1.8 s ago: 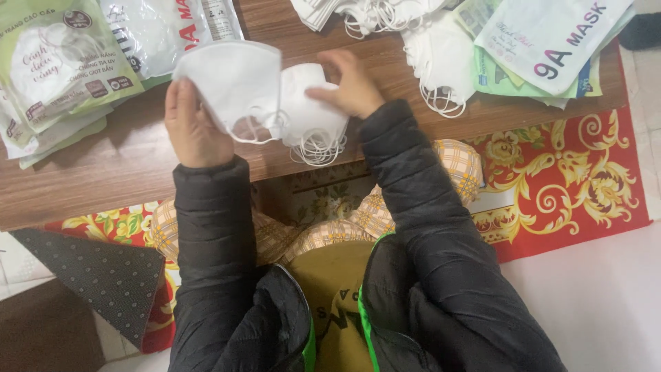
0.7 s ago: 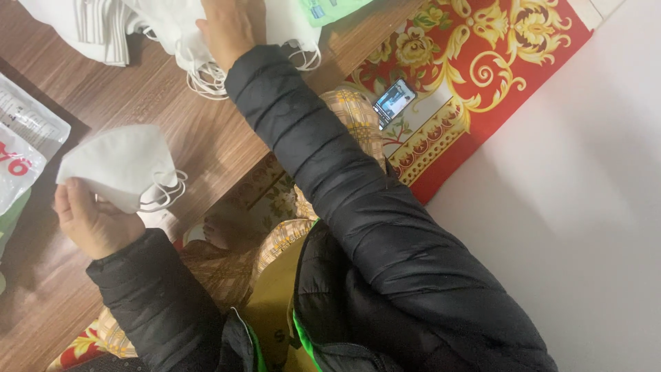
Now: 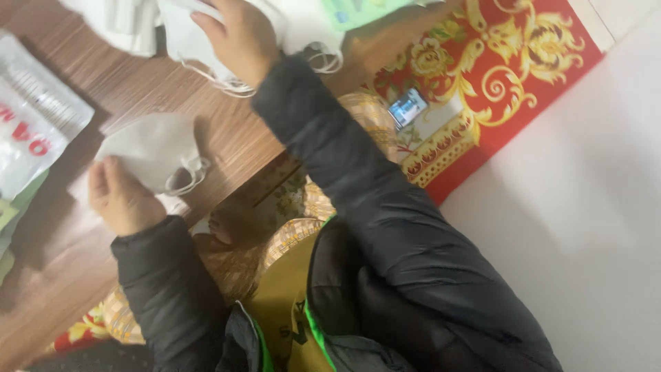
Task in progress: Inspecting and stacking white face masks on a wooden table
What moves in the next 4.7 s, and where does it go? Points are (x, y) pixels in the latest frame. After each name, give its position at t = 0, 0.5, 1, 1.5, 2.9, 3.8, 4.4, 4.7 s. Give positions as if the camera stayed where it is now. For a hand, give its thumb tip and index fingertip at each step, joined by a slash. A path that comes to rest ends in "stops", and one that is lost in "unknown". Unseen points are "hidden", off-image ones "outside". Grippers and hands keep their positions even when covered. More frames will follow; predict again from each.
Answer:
stack of white face masks: (153, 150) (183, 155) (194, 157) (183, 150) (170, 147) (190, 148) stops
white face mask: (196, 36) (196, 144) hidden hidden hidden hidden hidden hidden
white face mask: hidden hidden hidden (233, 17) (189, 141) (194, 146) hidden hidden
left hand: (114, 161)/(110, 154) (149, 156)/(148, 145) (150, 152)/(146, 140) (141, 155)/(140, 144) (136, 154)/(140, 147) (148, 150)/(147, 136) stops
right hand: (197, 19)/outside (186, 124)/(185, 120) (181, 140)/(185, 131) (242, 34)/outside (177, 114)/(174, 106) (192, 122)/(188, 116) (257, 21)/outside (258, 24)/outside

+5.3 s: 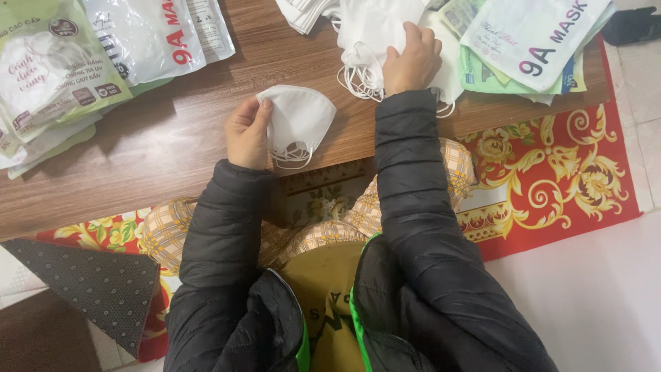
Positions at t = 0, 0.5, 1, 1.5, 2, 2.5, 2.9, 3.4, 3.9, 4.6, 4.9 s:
stack of white face masks: (297, 119) (295, 118) (293, 120) (298, 119) (293, 113) (300, 114) (288, 128) (298, 122) (305, 120) (307, 114) (304, 114)
white face mask: (374, 34) (366, 38) (305, 116) (303, 119) hidden hidden hidden hidden hidden hidden hidden
white face mask: hidden hidden hidden hidden hidden (364, 38) (316, 82) (308, 117) (308, 120) hidden hidden
white face mask: hidden hidden hidden hidden hidden hidden hidden hidden hidden (382, 22) (371, 31)
left hand: (268, 105)/(269, 97) (268, 105)/(268, 97) (266, 104)/(269, 96) (274, 100)/(271, 92) (265, 102)/(265, 96) (271, 100)/(269, 96) (270, 101)/(270, 94) (275, 105)/(275, 94) (283, 103)/(277, 90) (280, 103)/(278, 90) (278, 103)/(277, 90)
right hand: (393, 51)/(404, 25) (384, 32)/(392, 28) (310, 94)/(312, 88) (302, 95)/(307, 88) unknown

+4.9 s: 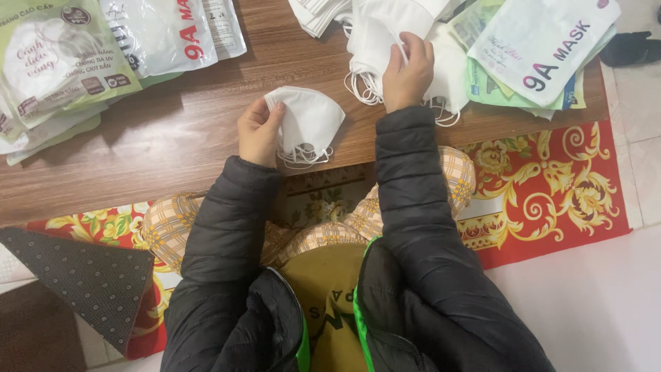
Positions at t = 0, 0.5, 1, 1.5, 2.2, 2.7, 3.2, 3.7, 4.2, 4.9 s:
white face mask: (376, 43) (324, 111) (311, 121) hidden hidden hidden hidden hidden hidden hidden
white face mask: hidden hidden hidden (385, 36) (368, 55) (316, 120) (313, 121) hidden hidden hidden
white face mask: hidden hidden hidden hidden hidden hidden hidden (380, 35) (355, 60) (316, 125)
left hand: (282, 108)/(281, 95) (282, 107)/(281, 95) (287, 104)/(282, 93) (285, 109)/(285, 97) (284, 109)/(283, 96) (286, 105)/(280, 93) (291, 106)/(283, 93) (287, 111)/(284, 97) (286, 109)/(284, 97) (299, 112)/(287, 96)
right hand: (397, 47)/(400, 38) (335, 93)/(335, 83) (314, 101)/(317, 92) (387, 60)/(410, 29) (387, 44)/(391, 40) (314, 94)/(318, 87) (318, 91)/(319, 84) (382, 65)/(406, 29) (373, 54)/(377, 45) (309, 110)/(313, 105)

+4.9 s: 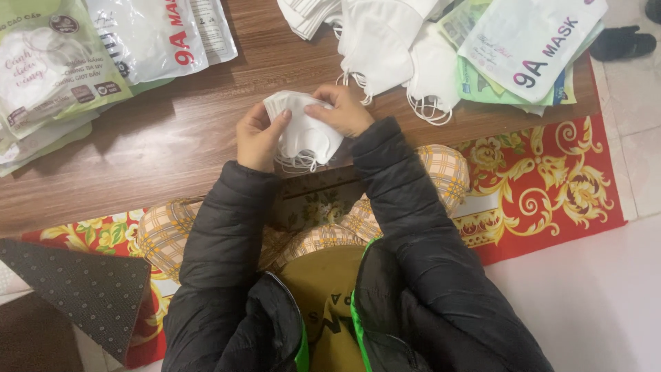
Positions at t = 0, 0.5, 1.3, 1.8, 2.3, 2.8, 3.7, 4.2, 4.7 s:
stack of white face masks: (306, 126) (289, 128) (270, 115) (272, 125) (274, 127) (276, 126) (283, 128) (291, 134) (294, 133)
left hand: (295, 113)/(282, 98) (273, 111)/(269, 91) (245, 95)/(262, 91) (273, 103)/(245, 86) (286, 108)/(259, 95) (292, 108)/(264, 93) (262, 85)/(278, 97) (263, 91)/(282, 104) (264, 94)/(282, 106)
right hand: (304, 111)/(308, 106) (296, 128)/(294, 110) (275, 133)/(284, 120) (293, 128)/(280, 114) (298, 124)/(279, 117) (295, 121)/(278, 113) (295, 117)/(292, 95) (302, 116)/(299, 116) (298, 118)/(296, 93)

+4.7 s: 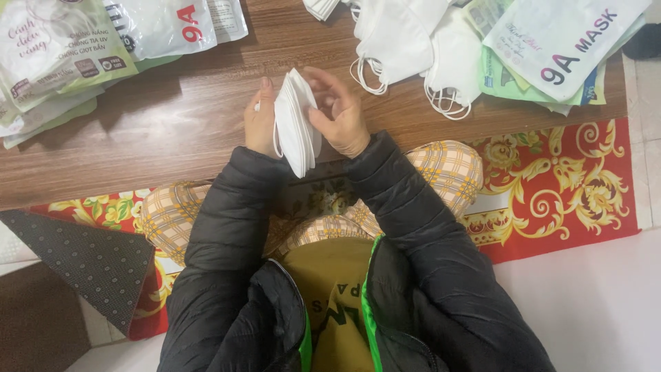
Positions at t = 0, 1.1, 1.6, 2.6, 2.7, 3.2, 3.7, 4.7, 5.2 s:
stack of white face masks: (296, 122) (294, 121) (298, 124) (301, 126) (301, 126) (301, 126) (301, 124) (279, 113) (283, 86)
left hand: (268, 80)/(286, 93) (267, 77)/(284, 86) (271, 79)/(286, 90) (272, 77)/(287, 97) (272, 77)/(287, 97) (269, 77)/(285, 96) (272, 76)/(287, 94) (265, 96)/(255, 77) (274, 109)/(260, 72)
right hand: (302, 107)/(301, 80) (298, 114)/(296, 95) (305, 107)/(297, 95) (310, 102)/(303, 95) (307, 104)/(301, 95) (311, 104)/(302, 93) (303, 109)/(299, 85) (294, 114)/(294, 83) (293, 98)/(320, 43)

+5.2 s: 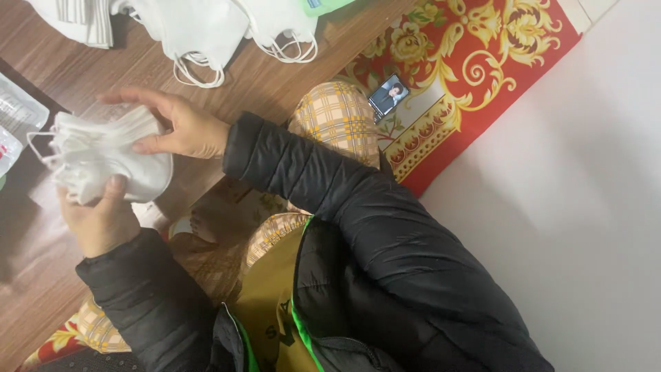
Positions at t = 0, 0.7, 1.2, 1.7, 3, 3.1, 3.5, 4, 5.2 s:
stack of white face masks: (112, 155) (114, 157) (116, 145) (134, 149) (106, 154) (108, 154) (105, 159) (25, 193) (184, 61)
white 9A MASK bag: outside outside outside outside outside outside outside (164, 92) (139, 107)
left hand: (118, 182)/(77, 158) (163, 157)/(63, 158) (164, 184)/(130, 161) (155, 165)/(139, 153) (143, 176)/(127, 162) (146, 177)/(124, 160) (145, 179)/(122, 161) (97, 208)/(103, 210) (183, 135)/(166, 116)
right hand: (138, 155)/(107, 94) (162, 148)/(129, 118) (170, 142)/(148, 118) (165, 141)/(146, 113) unknown

